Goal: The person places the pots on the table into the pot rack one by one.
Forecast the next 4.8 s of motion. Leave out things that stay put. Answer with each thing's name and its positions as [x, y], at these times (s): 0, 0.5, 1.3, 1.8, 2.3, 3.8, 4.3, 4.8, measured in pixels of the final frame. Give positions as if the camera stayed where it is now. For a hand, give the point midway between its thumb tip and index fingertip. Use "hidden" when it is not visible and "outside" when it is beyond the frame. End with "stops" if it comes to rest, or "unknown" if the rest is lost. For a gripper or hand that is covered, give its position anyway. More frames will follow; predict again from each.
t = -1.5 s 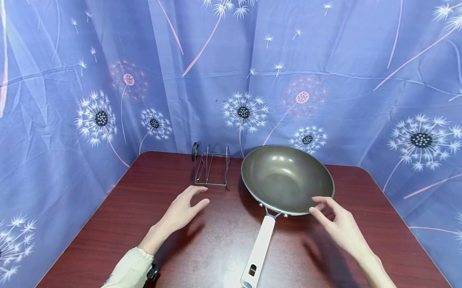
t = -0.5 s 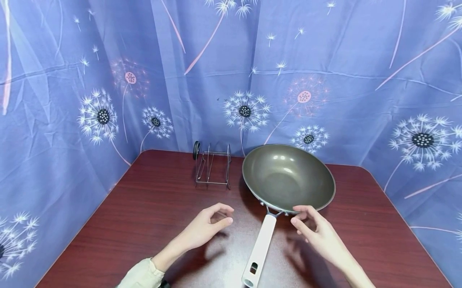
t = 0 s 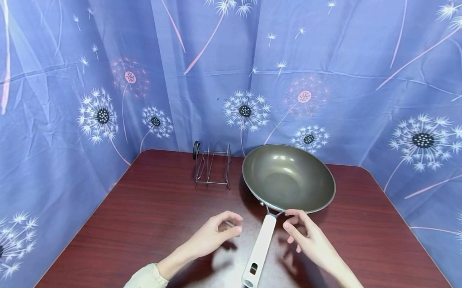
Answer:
left hand: [244, 226] [250, 231] [258, 238] [256, 238] [252, 236] [253, 230] stops
right hand: [287, 219] [279, 218] [271, 220] [267, 218] [261, 215] [256, 211] stops

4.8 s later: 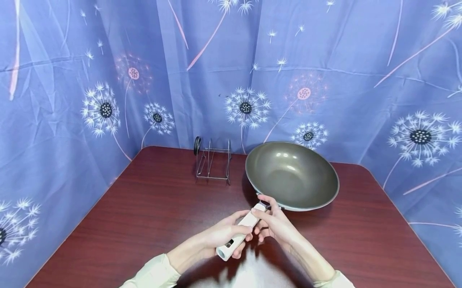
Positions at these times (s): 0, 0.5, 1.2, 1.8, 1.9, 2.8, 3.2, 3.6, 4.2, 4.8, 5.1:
white wok with dark interior and white handle: [291, 178] [291, 177] [289, 175] [283, 170] [282, 168] [279, 153] [275, 144] [274, 139] [267, 128] [258, 119] [253, 116]
left hand: [256, 222] [256, 222] [264, 228] [261, 229] [261, 228] [257, 221] [255, 215] [251, 210] [248, 205] [240, 202] [235, 201]
right hand: [257, 204] [256, 204] [259, 203] [256, 204] [256, 204] [253, 198] [250, 194] [249, 191] [247, 186] [240, 182] [235, 181]

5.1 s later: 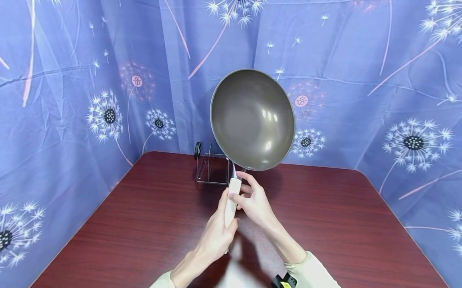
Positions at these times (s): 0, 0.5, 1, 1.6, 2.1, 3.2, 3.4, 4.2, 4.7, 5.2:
white wok with dark interior and white handle: [252, 122] [248, 110] [249, 106] [246, 104] [239, 103] [225, 115] [224, 119] [225, 125] [227, 129] [227, 138]
left hand: [235, 204] [230, 200] [228, 199] [226, 199] [222, 196] [214, 202] [214, 203] [216, 205] [218, 207] [222, 210]
right hand: [235, 184] [230, 180] [230, 182] [230, 182] [226, 180] [218, 185] [218, 187] [220, 189] [222, 190] [223, 194]

